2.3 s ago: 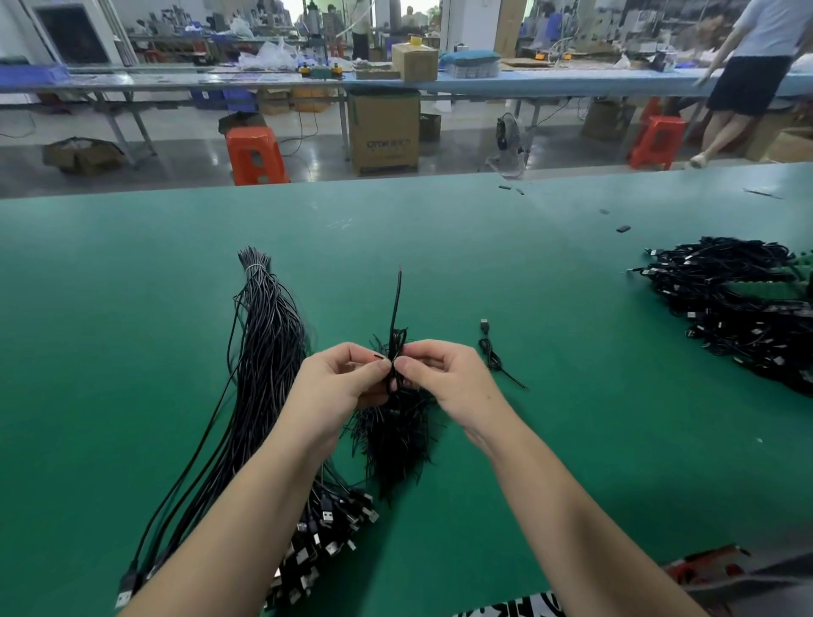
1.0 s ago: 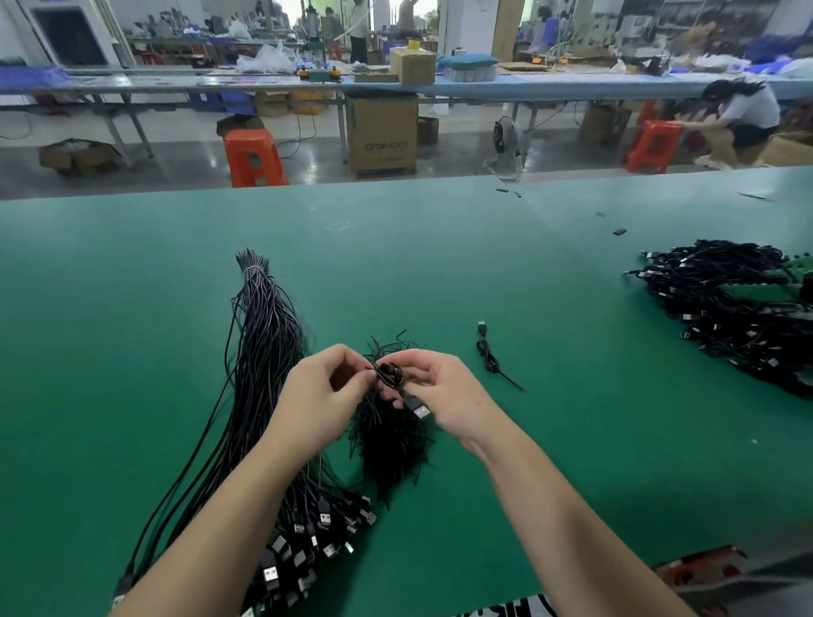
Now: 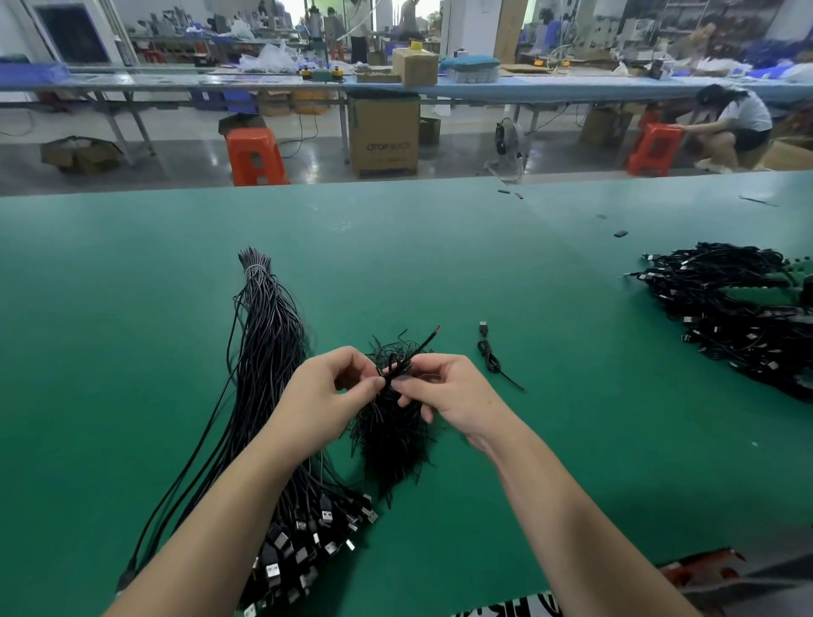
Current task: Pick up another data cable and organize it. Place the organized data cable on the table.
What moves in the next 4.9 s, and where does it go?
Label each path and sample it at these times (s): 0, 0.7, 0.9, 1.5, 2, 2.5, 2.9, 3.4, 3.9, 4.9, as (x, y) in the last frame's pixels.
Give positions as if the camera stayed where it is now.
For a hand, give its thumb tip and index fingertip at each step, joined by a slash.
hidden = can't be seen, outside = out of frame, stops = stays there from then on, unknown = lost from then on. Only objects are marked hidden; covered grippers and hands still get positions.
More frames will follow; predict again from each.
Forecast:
black USB data cable: (395, 373) (404, 392) (393, 384) (408, 388) (397, 374) (391, 368) (403, 394) (399, 371) (401, 388) (474, 349)
left hand: (380, 378)/(374, 385) (385, 386)/(386, 384) (377, 377)/(380, 380) (386, 382)/(394, 383) (378, 376)/(382, 377) (382, 381)/(380, 384) (383, 388)/(387, 388) (382, 380)/(381, 385) (386, 393)/(389, 392) (284, 409)/(271, 384)
right hand: (390, 386)/(387, 379) (397, 375)/(390, 375) (400, 382)/(392, 366) (399, 367)/(396, 390) (397, 382)/(386, 365) (387, 378)/(384, 364) (397, 368)/(396, 360) (401, 377)/(389, 371) (398, 373)/(386, 395) (476, 353)/(485, 361)

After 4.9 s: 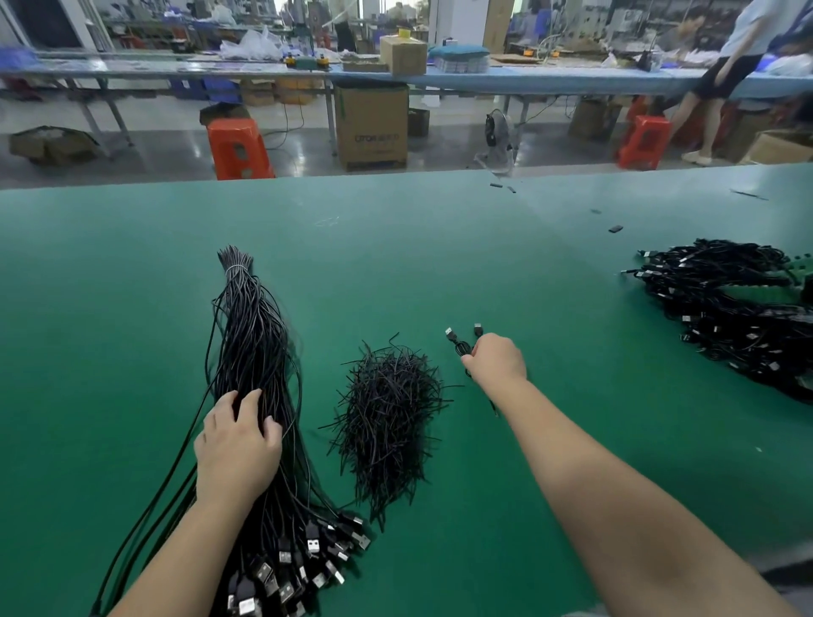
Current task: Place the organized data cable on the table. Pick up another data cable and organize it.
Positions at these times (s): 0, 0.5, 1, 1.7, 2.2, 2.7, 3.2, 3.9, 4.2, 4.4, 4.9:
black USB data cable: hidden hidden hidden (177, 453) (249, 389) (321, 383) (401, 336) (389, 379) (357, 398) (354, 400) (306, 374)
left hand: (267, 424)/(253, 396) (267, 423)/(252, 396) (223, 407)/(218, 388) (160, 474)/(149, 489) (256, 389)/(256, 368) (283, 373)/(282, 378) (323, 384)/(323, 400) (347, 383)/(359, 379) (353, 357)/(392, 363) (350, 362)/(379, 390) (267, 310)/(319, 296)
right hand: (472, 358)/(481, 367) (463, 346)/(479, 339) (268, 481)/(260, 450) (265, 490)/(263, 474) (262, 492)/(242, 416) (391, 349)/(334, 400) (513, 283)/(488, 279) (379, 351)/(363, 374) (348, 378)/(343, 405) (347, 380)/(343, 427) (340, 397)/(364, 440)

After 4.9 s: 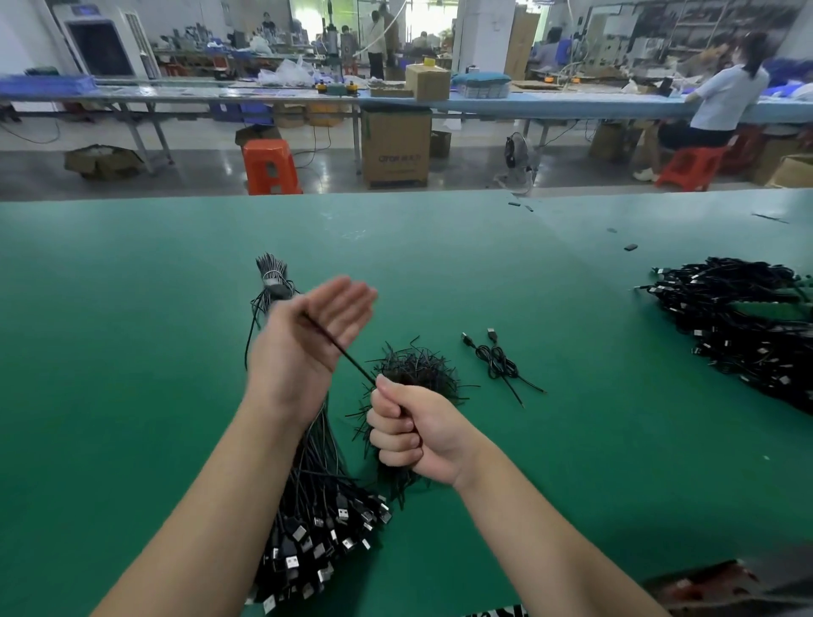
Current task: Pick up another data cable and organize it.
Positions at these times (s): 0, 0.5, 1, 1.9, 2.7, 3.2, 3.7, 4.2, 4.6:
black USB data cable: (346, 354) (362, 400) (327, 373) (330, 367) (355, 382) (342, 372) (366, 382) (394, 387) (392, 387)
left hand: (315, 299)/(359, 288) (360, 408)/(371, 440) (296, 326)/(336, 324) (314, 349)/(337, 347) (357, 391)/(376, 406) (334, 331)/(362, 339) (377, 346)/(394, 372) (381, 375)/(356, 414) (402, 380)/(387, 384)
right hand: (372, 377)/(392, 412) (372, 378)/(381, 409) (353, 397)/(361, 431) (356, 390)/(361, 424) (390, 361)/(382, 381) (374, 408)/(366, 428) (357, 417)/(361, 382) (387, 402)/(381, 378) (415, 397)/(399, 397)

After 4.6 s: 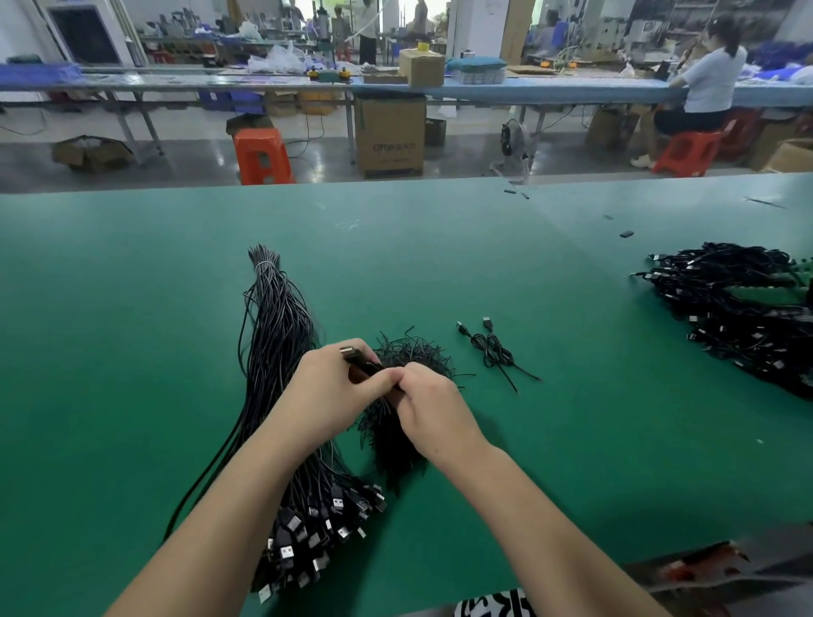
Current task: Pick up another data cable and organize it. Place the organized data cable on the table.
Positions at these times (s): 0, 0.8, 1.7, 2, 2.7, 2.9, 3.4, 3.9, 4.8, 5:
black USB data cable: (385, 377) (414, 363) (424, 354) (381, 375) (413, 371) (416, 381) (400, 374) (399, 381) (400, 390) (398, 390)
black twist tie: hidden hidden (320, 394) (365, 369) (405, 371) (403, 370) (398, 368) (397, 374) (401, 385) (398, 386)
left hand: (394, 369)/(380, 373) (334, 371)/(341, 364) (307, 388)/(317, 393) (366, 361)/(373, 361) (385, 370)/(390, 372) (390, 377)/(407, 381) (388, 355)/(396, 361) (393, 369)/(399, 378) (401, 384)/(404, 390) (393, 378)/(399, 382)
right hand: (408, 387)/(393, 386) (407, 365)/(408, 391) (420, 356)/(420, 377) (381, 376)/(376, 400) (408, 366)/(418, 380) (409, 373)/(412, 386) (393, 372)/(405, 396) (394, 387)/(406, 398) (398, 393)/(409, 403) (397, 395)/(406, 400)

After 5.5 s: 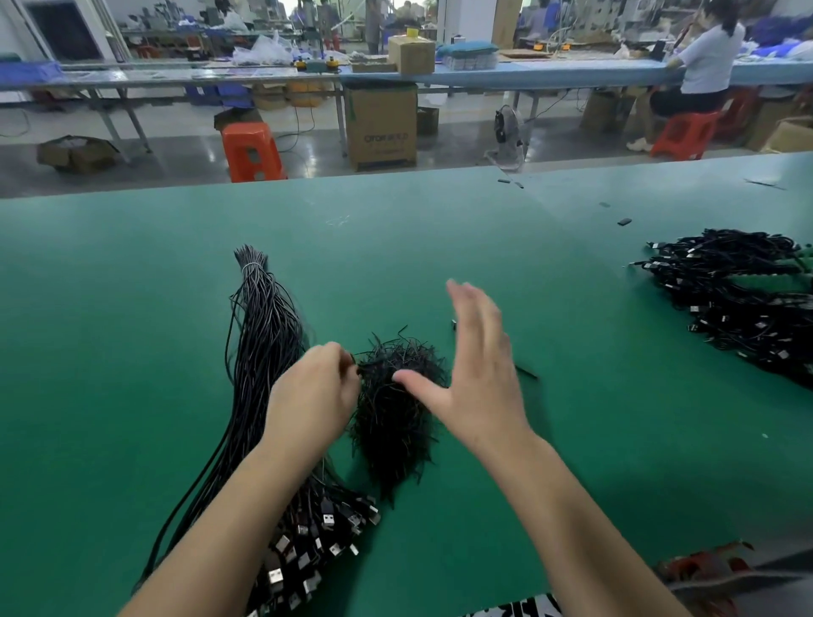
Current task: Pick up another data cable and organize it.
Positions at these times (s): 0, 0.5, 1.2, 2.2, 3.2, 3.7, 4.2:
black USB data cable: (353, 368) (389, 350) (392, 364) (397, 391) (391, 382) (382, 364) (396, 396)
black twist tie: (387, 376) (386, 356) (390, 366) (390, 387) (383, 374) (382, 369) (391, 380)
left hand: (354, 358)/(348, 361) (376, 355)/(376, 363) (380, 376)/(383, 370) (378, 391)/(376, 398) (371, 377)/(370, 385) (374, 370)/(372, 382) (377, 383)/(380, 383)
right hand: (397, 370)/(448, 290) (394, 352)/(391, 369) (390, 359)/(380, 358) (392, 373)/(388, 376) (386, 369)/(382, 369) (385, 364)/(384, 362) (385, 369)/(379, 399)

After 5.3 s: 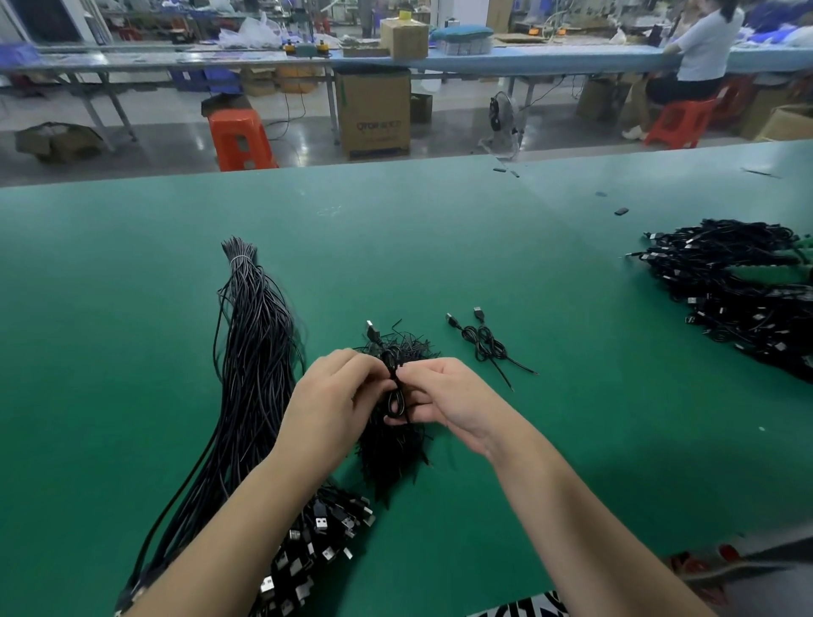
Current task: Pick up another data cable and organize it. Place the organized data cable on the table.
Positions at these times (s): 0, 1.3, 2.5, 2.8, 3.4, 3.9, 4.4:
black USB data cable: (476, 340) (487, 333) (495, 348) stops
black USB data cable: (394, 382) (486, 330) (492, 347) stops
black USB data cable: hidden hidden hidden (293, 434) (332, 353) (343, 370) (323, 356)
black USB data cable: (490, 341) (499, 332) (513, 352) stops
left hand: (384, 382)/(379, 379) (242, 402)/(246, 379) (256, 392)/(247, 378) (254, 392)/(248, 379) (253, 388)/(249, 377) (299, 308)/(336, 315) (311, 312)/(345, 324)
right hand: (392, 372)/(383, 391) (479, 339)/(491, 335) (305, 454)/(277, 442) (295, 431)/(295, 424) (339, 325)/(317, 366) (335, 345)/(329, 388) (326, 345)/(320, 384)

